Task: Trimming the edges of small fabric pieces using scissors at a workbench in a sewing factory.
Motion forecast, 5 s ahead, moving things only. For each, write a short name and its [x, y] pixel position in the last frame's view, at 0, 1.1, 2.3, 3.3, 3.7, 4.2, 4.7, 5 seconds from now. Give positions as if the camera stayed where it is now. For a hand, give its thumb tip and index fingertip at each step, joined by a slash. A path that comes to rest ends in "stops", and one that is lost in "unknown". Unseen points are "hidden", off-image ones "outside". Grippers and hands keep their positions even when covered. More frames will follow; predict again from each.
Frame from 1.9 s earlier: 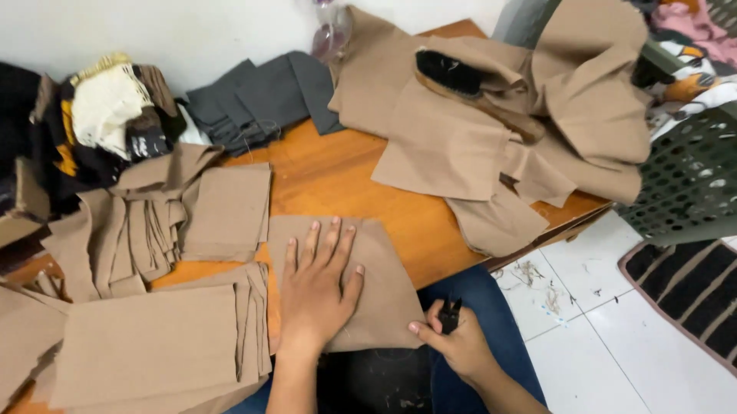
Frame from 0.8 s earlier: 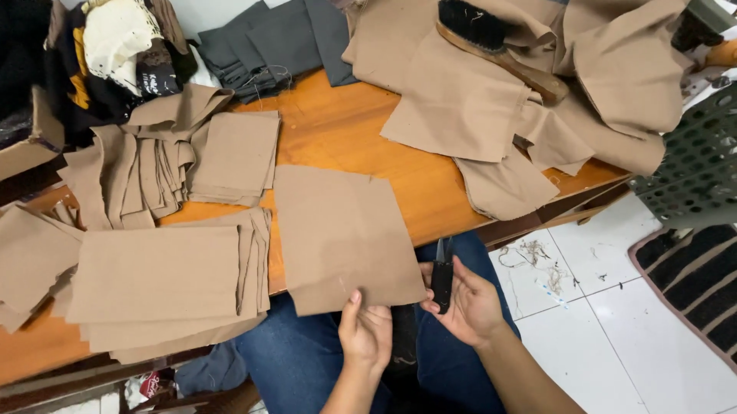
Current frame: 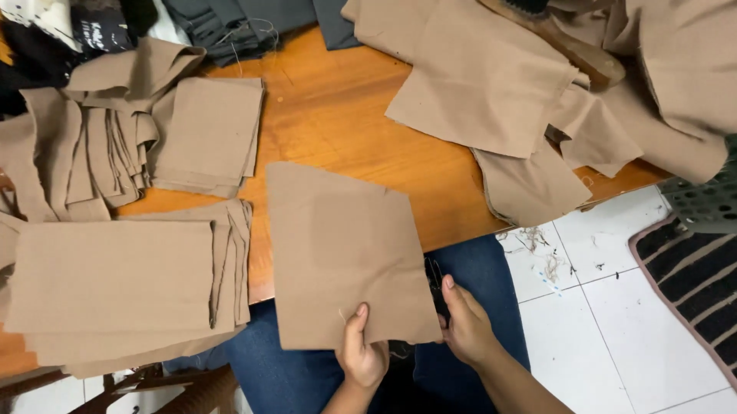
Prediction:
black thread snips: [435, 287] [439, 304] [434, 289] [434, 289] [438, 300] [436, 299] [434, 290] [438, 295]
left hand: [368, 312]/[364, 303] [400, 324]/[416, 340] [401, 321]/[419, 347] stops
right hand: [449, 278]/[422, 296] [443, 292]/[428, 338] [441, 284]/[415, 322] [439, 282]/[415, 322] [441, 283]/[422, 321] [441, 287]/[414, 326] [440, 284]/[411, 319] [443, 280]/[417, 318]

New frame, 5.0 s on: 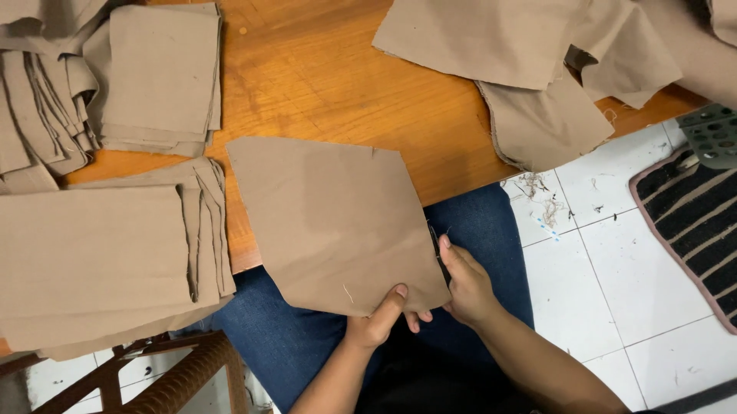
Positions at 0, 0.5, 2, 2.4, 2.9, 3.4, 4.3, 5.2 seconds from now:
left hand: [405, 284]/[425, 308] [408, 287]/[424, 310] [407, 288]/[424, 312] [408, 288]/[424, 310] [409, 291]/[424, 318] [408, 293]/[420, 320] stops
right hand: [444, 237]/[417, 277] [443, 231]/[410, 250] [441, 234]/[405, 263] [441, 234]/[405, 265] [443, 229]/[412, 258] [441, 228]/[400, 251] stops

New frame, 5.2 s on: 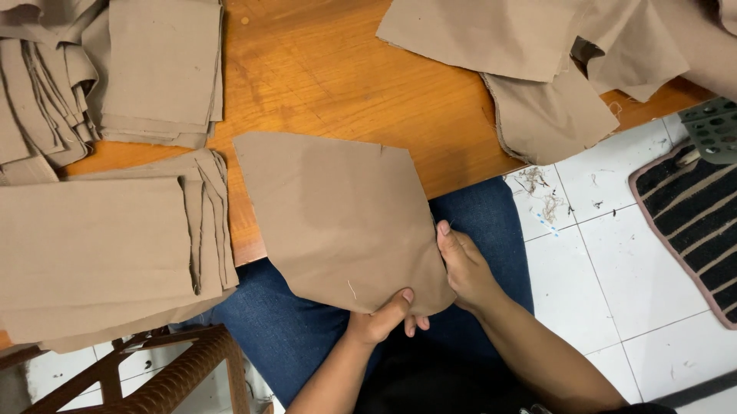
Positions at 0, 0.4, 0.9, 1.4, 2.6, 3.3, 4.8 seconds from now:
right hand: [442, 223]/[405, 247] [445, 221]/[415, 246] [444, 219]/[407, 239] [447, 223]/[431, 247] [444, 221]/[405, 240] [445, 219]/[414, 246] [445, 218]/[412, 244]

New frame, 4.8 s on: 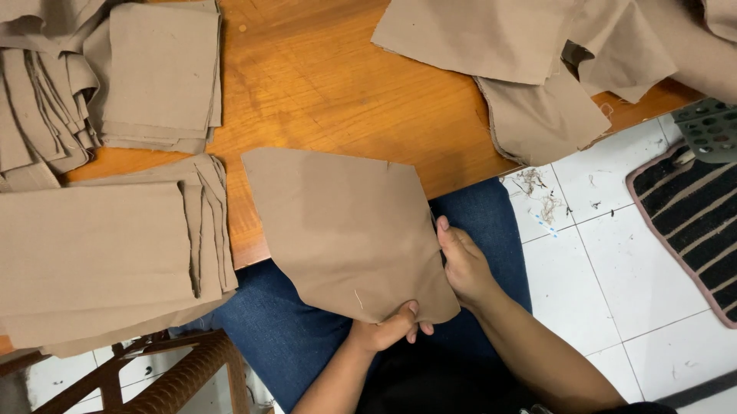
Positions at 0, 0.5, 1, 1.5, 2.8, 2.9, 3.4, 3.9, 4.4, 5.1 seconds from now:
tan fabric panel: [350, 235] [349, 235] [349, 234] [351, 235] [354, 239] [354, 240] [358, 242] stops
left hand: [415, 301]/[426, 325] [414, 300]/[425, 324] [415, 300]/[426, 324] [415, 301]/[426, 325] [412, 307]/[421, 329] [411, 307]/[419, 336] [414, 313]/[412, 342] [411, 319]/[416, 343] [414, 317]/[421, 340] [415, 318]/[426, 338]
right hand: [443, 219]/[410, 245] [442, 219]/[411, 244] [442, 219]/[405, 244] [443, 217]/[425, 247] [442, 216]/[403, 240] [444, 214]/[418, 243] [447, 215]/[410, 236] [446, 217]/[416, 247] [445, 217]/[407, 237] [448, 215]/[413, 236]

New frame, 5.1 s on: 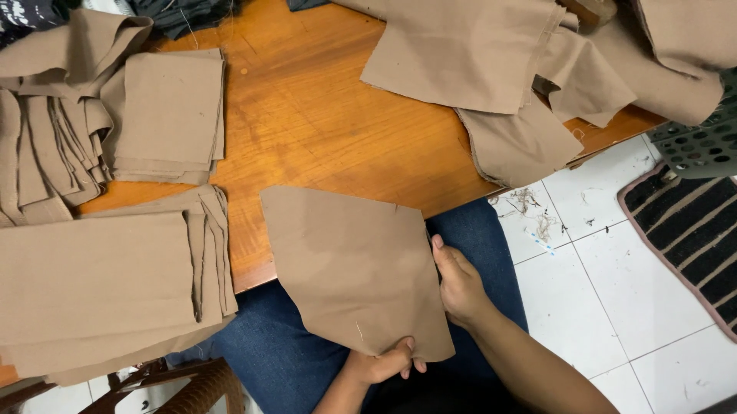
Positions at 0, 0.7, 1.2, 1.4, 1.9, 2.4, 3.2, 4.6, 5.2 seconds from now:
tan fabric panel: [356, 270] [358, 274] [358, 277] [359, 278] [361, 279] [362, 279] [365, 283] [379, 297] [351, 374]
black thread snips: [432, 250] [432, 245] [432, 247] [432, 247] [434, 250] [437, 257] [436, 250] [443, 251] [494, 321]
left hand: [411, 339]/[423, 359] [413, 341]/[422, 367] [411, 344]/[420, 374] [410, 347]/[418, 374] [413, 346]/[422, 371] [412, 346]/[423, 370] [410, 351]/[417, 376] [397, 364]/[410, 387] outside
right hand: [438, 237]/[406, 258] [438, 238]/[400, 257] [438, 238]/[400, 251] [438, 238]/[407, 266] [440, 236]/[402, 248] [439, 239]/[409, 262] [442, 235]/[399, 244] [451, 230]/[449, 273] [495, 293]/[492, 340]

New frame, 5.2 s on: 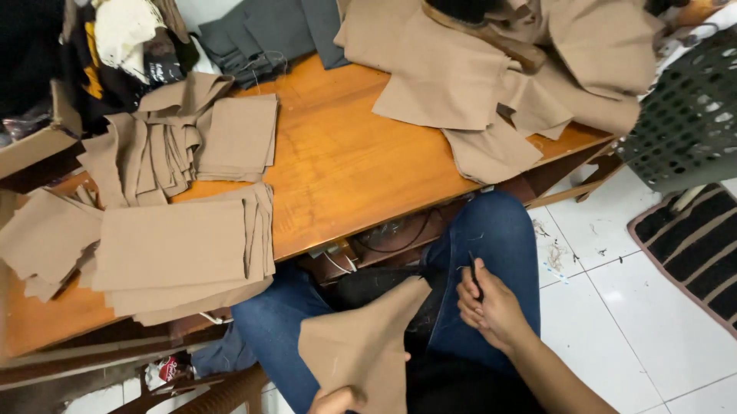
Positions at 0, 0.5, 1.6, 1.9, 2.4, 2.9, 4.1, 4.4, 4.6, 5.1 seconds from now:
tan fabric panel: [363, 347] [382, 385] [329, 186] [329, 187] [330, 183] [355, 188] [368, 179] stops
black thread snips: [476, 279] [451, 323] [463, 206] [429, 250] [425, 258] [434, 243] [441, 238] stops
left hand: [352, 409]/outside outside [287, 214]/[227, 185] [276, 267]/[275, 279] [374, 214]/[389, 231] [401, 221]/[390, 211] [430, 214]/[439, 243] stops
right hand: [475, 257]/[474, 295] [434, 295]/[446, 316] [443, 198]/[447, 215] [419, 245]/[406, 248] [426, 239]/[416, 261] [439, 224]/[425, 249] [447, 223]/[434, 260] stops

